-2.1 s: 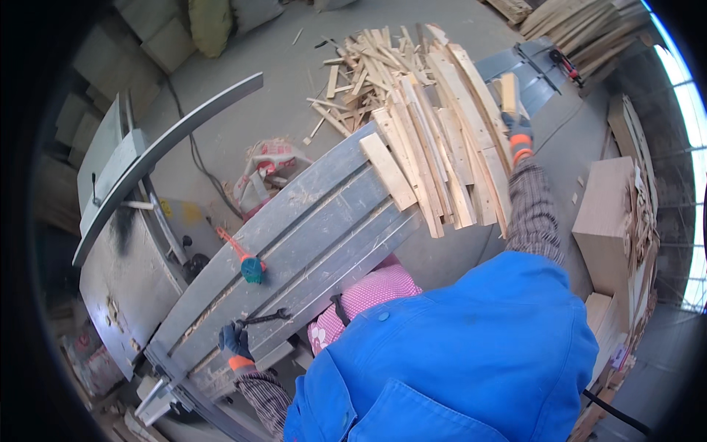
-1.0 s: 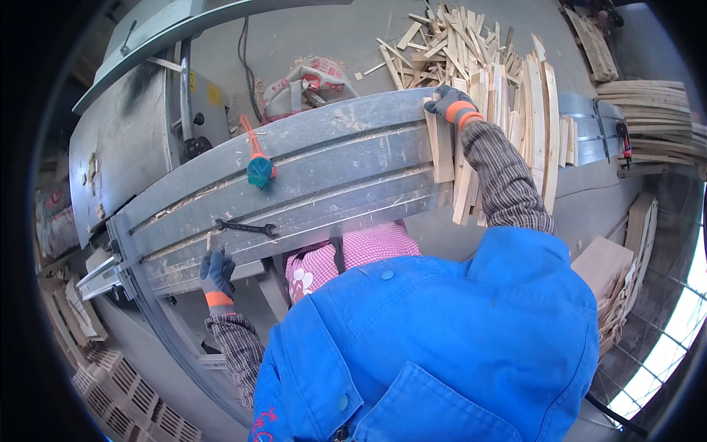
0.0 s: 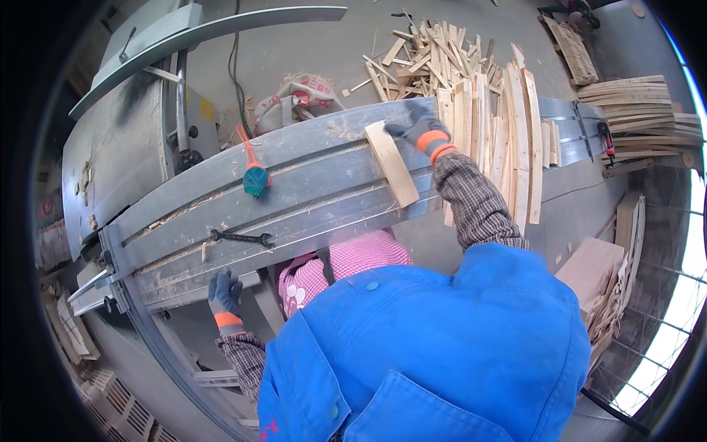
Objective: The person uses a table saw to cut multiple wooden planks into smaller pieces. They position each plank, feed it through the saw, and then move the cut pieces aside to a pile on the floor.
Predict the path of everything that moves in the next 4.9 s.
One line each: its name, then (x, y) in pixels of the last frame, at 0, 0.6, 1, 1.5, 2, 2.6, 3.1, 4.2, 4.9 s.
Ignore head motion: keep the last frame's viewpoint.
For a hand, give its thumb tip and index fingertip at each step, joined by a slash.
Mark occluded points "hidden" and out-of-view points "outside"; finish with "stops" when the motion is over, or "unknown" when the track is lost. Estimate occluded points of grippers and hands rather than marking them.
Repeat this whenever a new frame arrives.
pale wooden plank: hidden (455, 149) (344, 133) (189, 217) (155, 268) (143, 255) (124, 201) (123, 210) (118, 212)
brown-faced wooden plank: hidden (471, 145) (366, 124) (214, 212) (191, 217) (185, 230) stops
metal sliding saw table with fence: (304, 188) (304, 188) (304, 188) (304, 188) (304, 188) (304, 188) (304, 188) (304, 188) (292, 205)
left hand: (222, 275)/(223, 270) (218, 276)/(218, 271) (258, 227)/(249, 214) (225, 262)/(211, 252) (175, 290)/(179, 280) (162, 280)/(170, 267) (155, 245)/(154, 239) (149, 235)/(146, 231) (124, 243)/(117, 240)
right hand: (393, 127)/(415, 102) (456, 118)/(487, 105) (338, 82)/(343, 74) (179, 187)/(186, 173) (167, 204)/(179, 187) (160, 233)/(167, 220) (140, 201)/(135, 188) (123, 187)/(109, 188) (123, 177)/(110, 170)

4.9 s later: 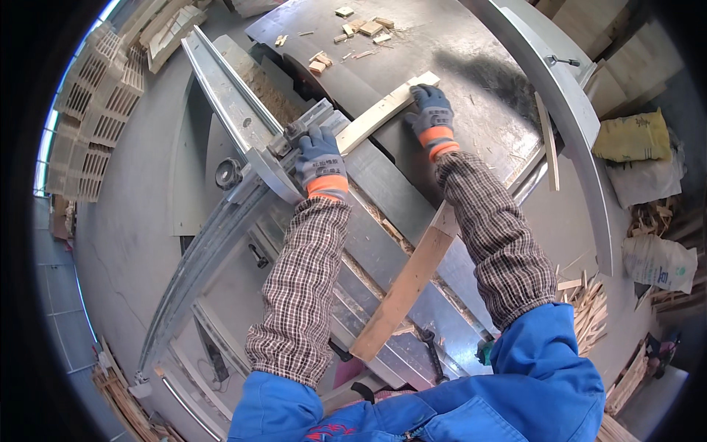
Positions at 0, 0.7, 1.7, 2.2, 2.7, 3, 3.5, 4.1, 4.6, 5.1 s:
pale wooden plank: (362, 125) (356, 132) (352, 128) (346, 134) (345, 134) (344, 136) (347, 135) (348, 136) (354, 135) (323, 158)
short pale wooden piece: hidden hidden hidden (415, 141) (377, 156) (374, 159) (369, 143) (366, 151) (377, 153) (364, 147)
left hand: (324, 150)/(321, 135) (339, 152)/(319, 123) (344, 149)/(313, 119) (341, 148)/(314, 118) (344, 149)/(315, 118) (341, 151)/(314, 122) (347, 150)/(321, 123) (343, 152)/(324, 121) (344, 152)/(334, 121) (356, 142)/(332, 133)
right hand: (409, 115)/(414, 89) (406, 109)/(400, 88) (404, 107)/(391, 89) (429, 145)/(419, 128) (375, 183)/(370, 159) (377, 178)/(388, 157) (358, 157)/(382, 148) (360, 157)/(385, 144) (406, 130)/(413, 120) (377, 156)/(381, 131)

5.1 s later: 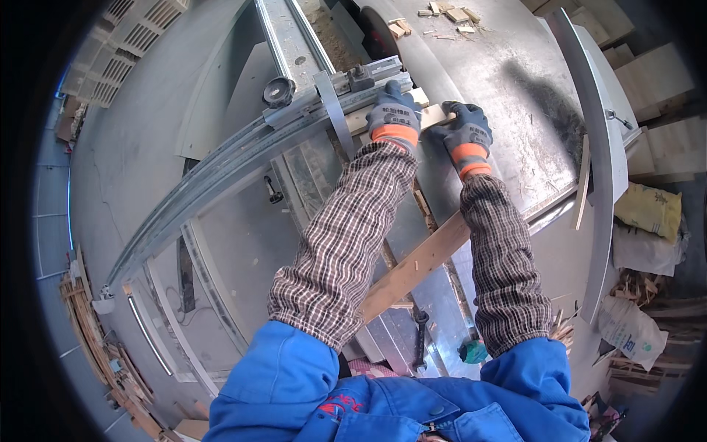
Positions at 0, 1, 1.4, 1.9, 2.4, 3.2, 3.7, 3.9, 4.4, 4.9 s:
pale wooden plank: (381, 112) (392, 108) (415, 99) (412, 96) (412, 94) (413, 92) (415, 94) (415, 97) (420, 107) (424, 111)
short pale wooden piece: (425, 117) (426, 116) (427, 115) (422, 112) (421, 109) (417, 109) (421, 109) (419, 111) (429, 123) (430, 133)
small wooden offcut: hidden hidden hidden hidden hidden (468, 102) (468, 102) (468, 102) (448, 56) (461, 72)
left hand: (420, 110)/(398, 92) (412, 114)/(406, 99) (408, 125)/(409, 99) (408, 126)/(403, 96) unknown
right hand: (436, 129)/(447, 108) (436, 126)/(450, 110) (420, 134)/(417, 130) (411, 135)/(413, 127) (410, 135)/(412, 123) (410, 133)/(412, 120) (440, 124)/(454, 120) (435, 116)/(441, 111) (434, 77)/(431, 63) (445, 87)/(453, 77)

